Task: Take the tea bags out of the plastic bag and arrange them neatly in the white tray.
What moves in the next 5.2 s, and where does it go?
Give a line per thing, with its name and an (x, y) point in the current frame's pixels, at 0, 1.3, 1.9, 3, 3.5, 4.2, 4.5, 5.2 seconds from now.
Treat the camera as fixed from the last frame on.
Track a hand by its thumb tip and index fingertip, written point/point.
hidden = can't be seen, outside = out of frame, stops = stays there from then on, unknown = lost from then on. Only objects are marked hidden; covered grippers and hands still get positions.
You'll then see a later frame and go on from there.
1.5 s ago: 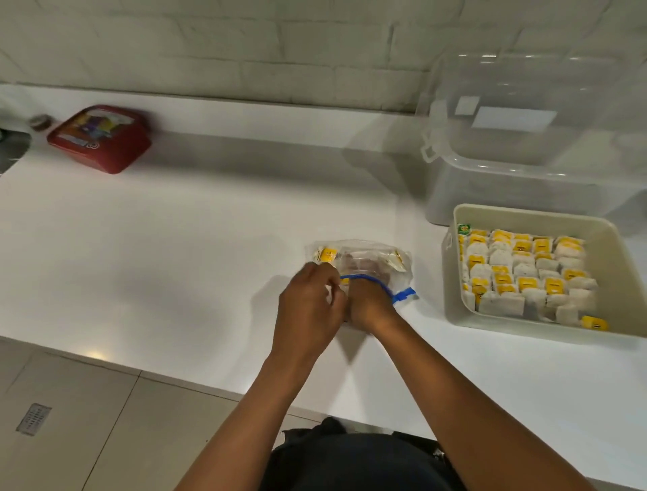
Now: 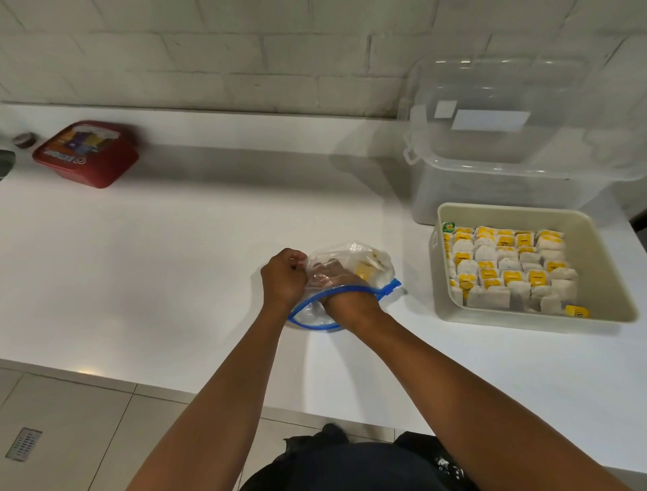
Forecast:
clear zip bag with blue seal: (344, 283) (329, 273) stops
handful of yellow-tagged tea bags: (326, 275) (450, 244) (540, 247) (527, 233) (522, 234) (524, 244) (531, 251) (538, 276)
yellow-tagged tea bag: hidden hidden hidden (603, 300) (596, 296) (616, 295) stops
left hand: (292, 268)/(302, 259) (406, 237)/(429, 231) (503, 227)/(514, 224) (500, 219)/(502, 223) (493, 222)/(497, 225) (497, 238)/(502, 240) (501, 252)/(510, 249) (525, 266)/(528, 268)
right hand: (324, 292)/(326, 289) (408, 244)/(407, 230) (558, 234)/(554, 215) (581, 297)/(565, 302) (578, 275)/(565, 268) (541, 289)/(552, 295) (530, 279)/(525, 281) (548, 268)/(548, 262)

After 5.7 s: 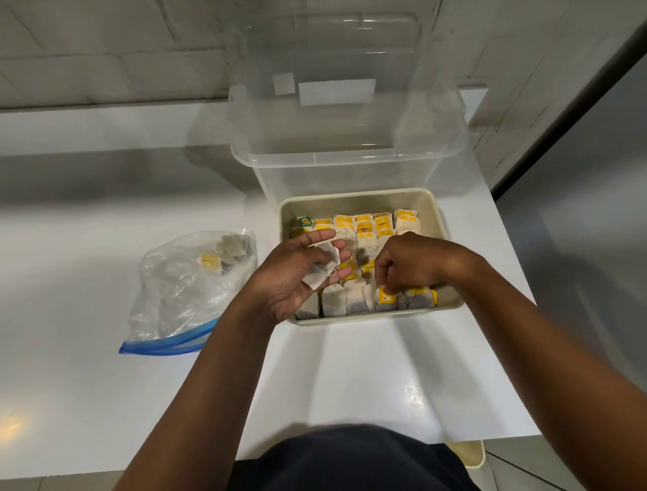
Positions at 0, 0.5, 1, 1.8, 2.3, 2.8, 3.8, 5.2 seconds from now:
yellow-tagged tea bag: hidden hidden hidden hidden hidden (335, 264) (363, 294) (363, 294)
left hand: (332, 263)/(339, 236) (338, 259)/(343, 242) (332, 258)/(340, 238) (334, 259)/(341, 236) (330, 259)/(349, 243) (321, 236)/(333, 233) (341, 292)/(347, 290) (283, 266)/(293, 262)
right hand: (389, 289)/(381, 289) (380, 263)/(370, 267) (390, 284)/(392, 282) (383, 285)/(381, 286) (342, 271)/(328, 246) (341, 260)/(341, 260) (362, 277)/(360, 269) (337, 296)/(335, 294)

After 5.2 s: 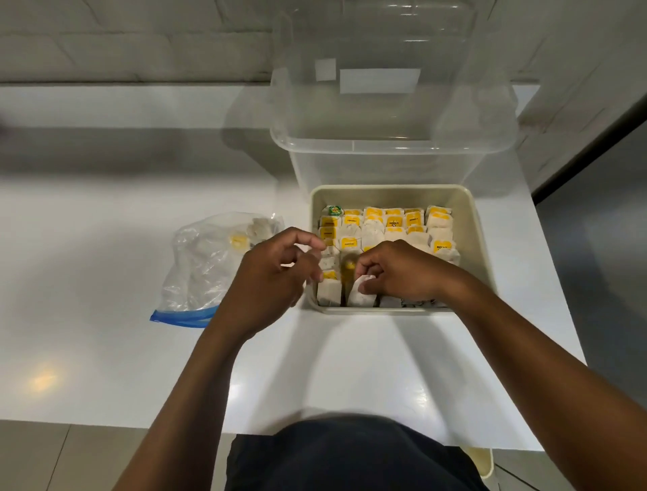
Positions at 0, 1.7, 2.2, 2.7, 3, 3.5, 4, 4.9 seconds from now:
clear zip bag with blue seal: (210, 266) (174, 279) (233, 299) (236, 292) (227, 274) (213, 274) stops
small bunch of tea bags: (250, 236) (207, 234) (218, 270) (251, 272) (203, 311) (313, 220) (327, 242) (301, 237)
left hand: (312, 252)/(322, 249) (193, 308)/(203, 290) (183, 270)/(192, 264) (170, 255)/(180, 251) (181, 257)/(182, 248) (281, 221)/(286, 197) (319, 226)/(336, 218) (304, 231)/(310, 214)
right hand: (360, 288)/(359, 286) (197, 285)/(187, 289) (205, 290)/(202, 314) (221, 288)/(222, 294) (197, 321)/(179, 304) (296, 219)/(280, 217) (327, 248)/(321, 222) (369, 256)/(358, 248)

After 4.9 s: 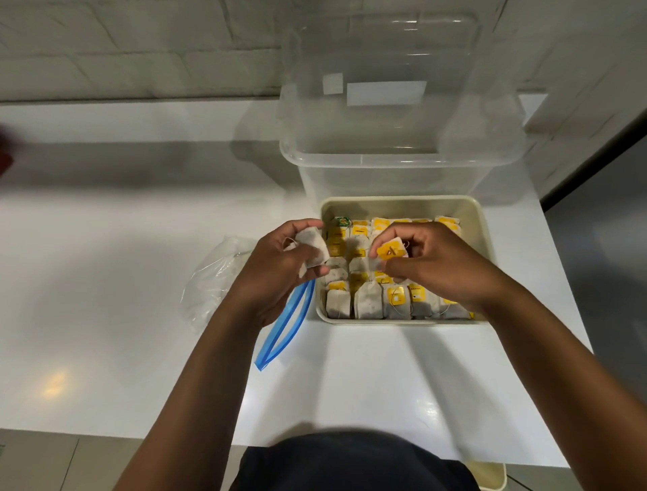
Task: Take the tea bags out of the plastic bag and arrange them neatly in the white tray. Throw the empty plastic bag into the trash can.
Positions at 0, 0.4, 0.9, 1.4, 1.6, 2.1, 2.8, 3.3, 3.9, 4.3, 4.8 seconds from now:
clear zip bag with blue seal: (224, 283) (224, 283) (224, 283) (224, 283) (224, 283) (224, 283) (224, 283) (224, 283) (224, 283) (244, 283) (195, 303)
small bunch of tea bags: (311, 248) (331, 267) (337, 270) (336, 269) (332, 267) hidden hidden hidden hidden hidden hidden
yellow-tagged tea bag: (391, 251) (373, 295) (363, 306) (356, 307) stops
yellow-tagged tea bag: hidden hidden hidden hidden (340, 265) (333, 298) stops
yellow-tagged tea bag: hidden hidden hidden hidden hidden (310, 253) (384, 257) (400, 305) (394, 302) stops
yellow-tagged tea bag: (246, 265) (246, 265) (246, 265) (246, 265) (246, 265) (246, 265) (246, 265) (246, 265) (246, 265) (246, 265) (218, 279)
left hand: (315, 243)/(321, 226) (341, 259)/(337, 252) (344, 260)/(331, 253) (342, 255)/(329, 258) (333, 252)/(337, 268) (309, 249)/(318, 240) (386, 259)/(381, 245) (288, 248)/(295, 244) (220, 277)/(225, 271) (272, 334)/(270, 300) (201, 331)/(216, 304)
right hand: (380, 268)/(369, 261) (371, 292)/(358, 299) (367, 305)/(366, 306) (338, 297)/(327, 256) (339, 270)/(338, 259) (335, 294)/(349, 296) (392, 254)/(388, 248) (393, 296)/(394, 299) (359, 285)/(353, 292) (272, 339)/(252, 316) (234, 312)/(234, 297)

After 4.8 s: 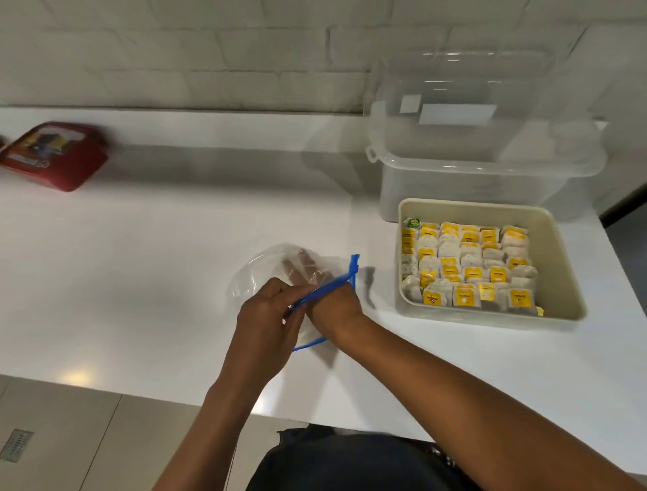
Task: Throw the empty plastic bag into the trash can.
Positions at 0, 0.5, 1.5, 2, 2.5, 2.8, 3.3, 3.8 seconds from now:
clear zip bag with blue seal: (291, 283) (339, 287) (381, 290) (382, 303) (301, 297) (289, 317) outside outside
yellow-tagged tea bag: (299, 268) (361, 277) (501, 297) (498, 298) (498, 298) (498, 298) (498, 298) hidden
left hand: (299, 308)/(316, 284) (307, 284)/(326, 273) (336, 298)/(337, 281) (341, 308)/(339, 290) (314, 313)/(320, 299) (305, 309)/(290, 280) (504, 456)/(530, 468) outside
right hand: (316, 298)/(313, 286) (346, 316)/(334, 312) (502, 273)/(481, 287) (462, 261)/(454, 259) (334, 324)/(306, 269) (326, 322)/(310, 304) outside/(514, 463) outside

